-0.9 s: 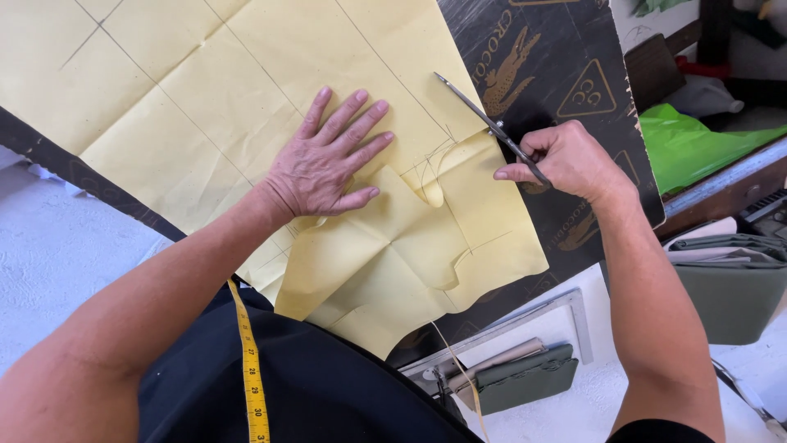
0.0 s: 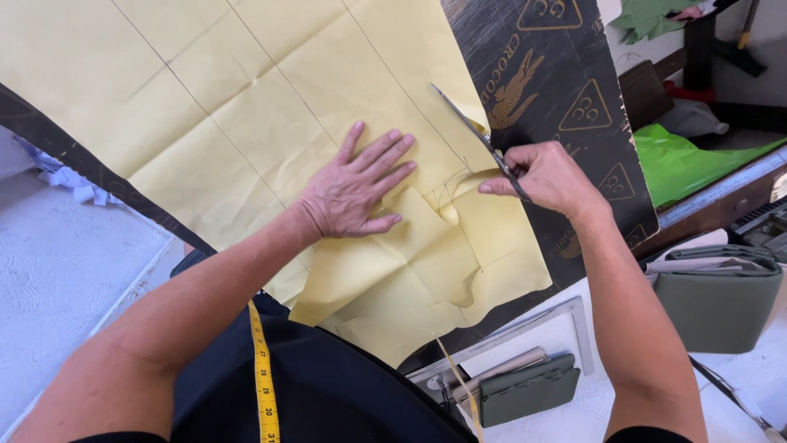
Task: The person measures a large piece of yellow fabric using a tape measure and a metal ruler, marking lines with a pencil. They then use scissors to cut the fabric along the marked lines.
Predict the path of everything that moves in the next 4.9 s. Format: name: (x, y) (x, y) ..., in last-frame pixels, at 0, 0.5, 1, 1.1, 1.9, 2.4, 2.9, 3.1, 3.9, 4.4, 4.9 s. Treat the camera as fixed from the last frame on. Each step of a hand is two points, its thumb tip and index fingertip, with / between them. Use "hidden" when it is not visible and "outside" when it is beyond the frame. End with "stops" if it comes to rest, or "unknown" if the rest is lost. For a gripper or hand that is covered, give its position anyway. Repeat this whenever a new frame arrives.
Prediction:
metal tailor's scissors: (491, 148) (481, 150) (466, 151) (460, 156) (454, 127) (433, 103) (411, 81) (422, 111) (410, 94) (386, 63) (364, 31)
large yellow marked sheet: (295, 141) (299, 153) (296, 126) (295, 127) (291, 136) (289, 133) (250, 107) (194, 57) (215, 74) (206, 72) (187, 43)
left hand: (400, 217)/(421, 162) (405, 228)/(418, 179) (385, 149)/(377, 91) (385, 148)/(377, 92) (379, 151)/(373, 89) (372, 155)/(372, 91) (369, 158)/(368, 95) (378, 181)/(378, 121) (282, 90)/outside stops
right hand: (483, 189)/(513, 187) (474, 193)/(505, 194) (449, 197)/(493, 200) (445, 198)/(489, 202) (445, 174)/(500, 164) (427, 152)/(459, 155) (404, 131)/(443, 138) (419, 159)/(453, 165) (405, 146)/(453, 137) (381, 119)/(435, 109) (359, 87)/(390, 90)

